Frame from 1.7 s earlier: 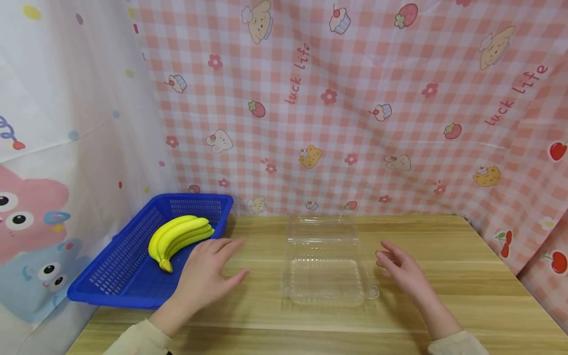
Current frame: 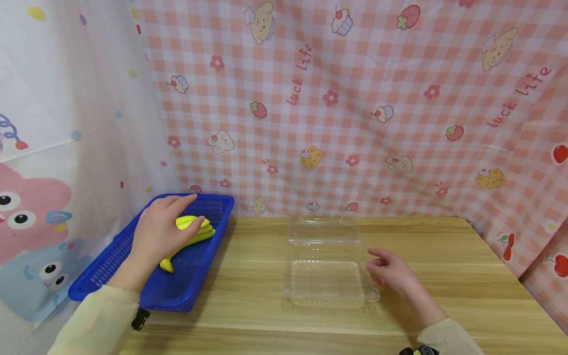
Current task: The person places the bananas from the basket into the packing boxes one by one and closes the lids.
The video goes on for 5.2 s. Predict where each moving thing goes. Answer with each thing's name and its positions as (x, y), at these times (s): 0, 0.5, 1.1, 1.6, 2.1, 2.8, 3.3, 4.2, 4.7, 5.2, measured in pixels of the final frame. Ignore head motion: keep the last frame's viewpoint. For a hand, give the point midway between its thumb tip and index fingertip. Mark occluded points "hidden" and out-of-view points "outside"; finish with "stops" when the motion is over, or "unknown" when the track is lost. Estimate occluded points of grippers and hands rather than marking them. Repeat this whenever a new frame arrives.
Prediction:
left hand: (203, 207) (203, 199) (203, 194) (196, 193) (195, 197) (199, 207) (200, 212) (204, 222) stops

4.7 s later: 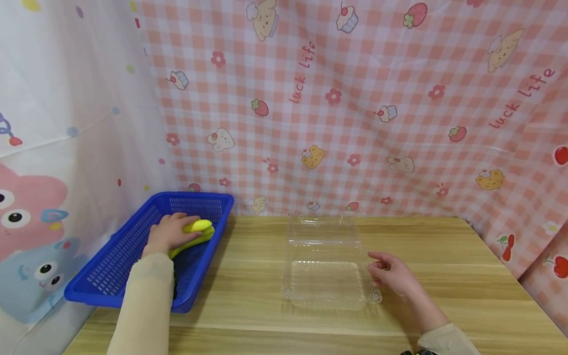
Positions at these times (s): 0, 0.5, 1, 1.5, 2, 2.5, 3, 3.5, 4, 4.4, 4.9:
bunch of yellow bananas: (186, 238) (187, 239) (186, 241) (187, 237) (189, 231) (190, 224) (192, 217) (198, 212) (208, 208) (220, 208) (239, 211)
left hand: (203, 223) (202, 225) (202, 228) (200, 223) (200, 218) (201, 212) (202, 207) (209, 204) (219, 202) (231, 203) (249, 208)

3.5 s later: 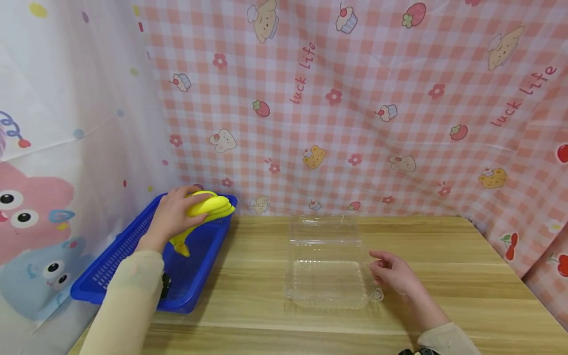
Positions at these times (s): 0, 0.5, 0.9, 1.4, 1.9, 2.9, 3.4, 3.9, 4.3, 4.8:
bunch of yellow bananas: (201, 212) (210, 207) (222, 207) (240, 210) (265, 219) (312, 242) (331, 253) (334, 262) (335, 269) (335, 272)
left hand: (211, 204) (221, 202) (233, 203) (251, 208) (275, 218) (321, 240) (340, 252) (344, 261) (345, 268) (345, 271)

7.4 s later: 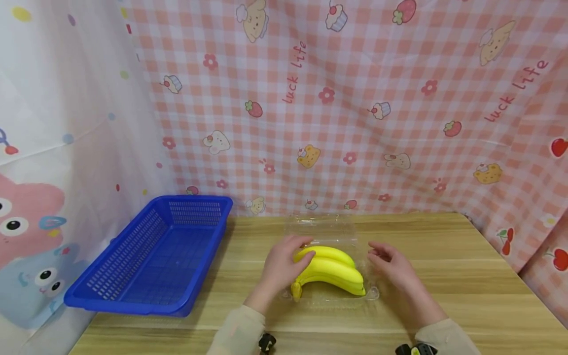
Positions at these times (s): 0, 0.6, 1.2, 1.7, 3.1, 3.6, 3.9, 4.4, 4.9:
clear plastic clamshell box: (326, 268) (326, 268) (326, 268) (326, 268) (325, 264) (324, 254) stops
left hand: (311, 243) (291, 233) (277, 229) (275, 228) (281, 225) (281, 218) stops
right hand: (364, 247) (364, 237) (365, 233) (365, 232) (355, 223) (355, 218) (355, 215) (355, 217) (358, 221)

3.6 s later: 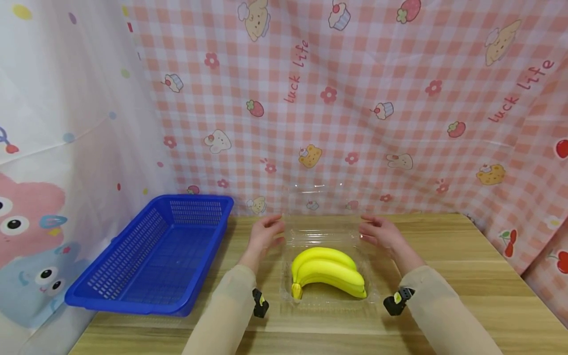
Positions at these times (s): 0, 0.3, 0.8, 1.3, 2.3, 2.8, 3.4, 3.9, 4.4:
clear plastic clamshell box: (326, 254) (326, 253) (326, 253) (326, 254) (327, 261) (327, 268) stops
left hand: (282, 218) (282, 218) (282, 219) (282, 220) (280, 233) (280, 241) (281, 250) (280, 256) (280, 257)
right hand: (356, 219) (356, 216) (357, 217) (359, 222) (362, 234) (365, 242) (365, 250) (364, 256) (365, 257)

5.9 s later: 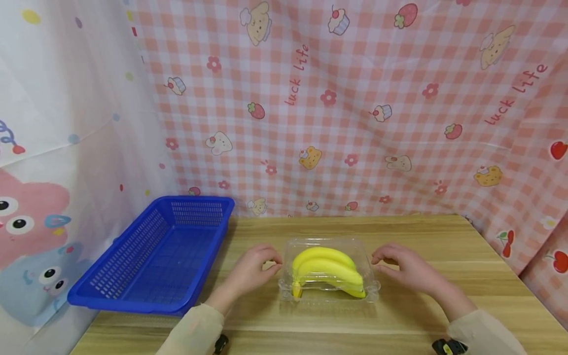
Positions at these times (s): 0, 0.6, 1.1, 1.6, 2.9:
left hand: (281, 262) (280, 263) (281, 267) (281, 273) (284, 281)
right hand: (368, 262) (371, 263) (370, 266) (368, 271) (364, 278)

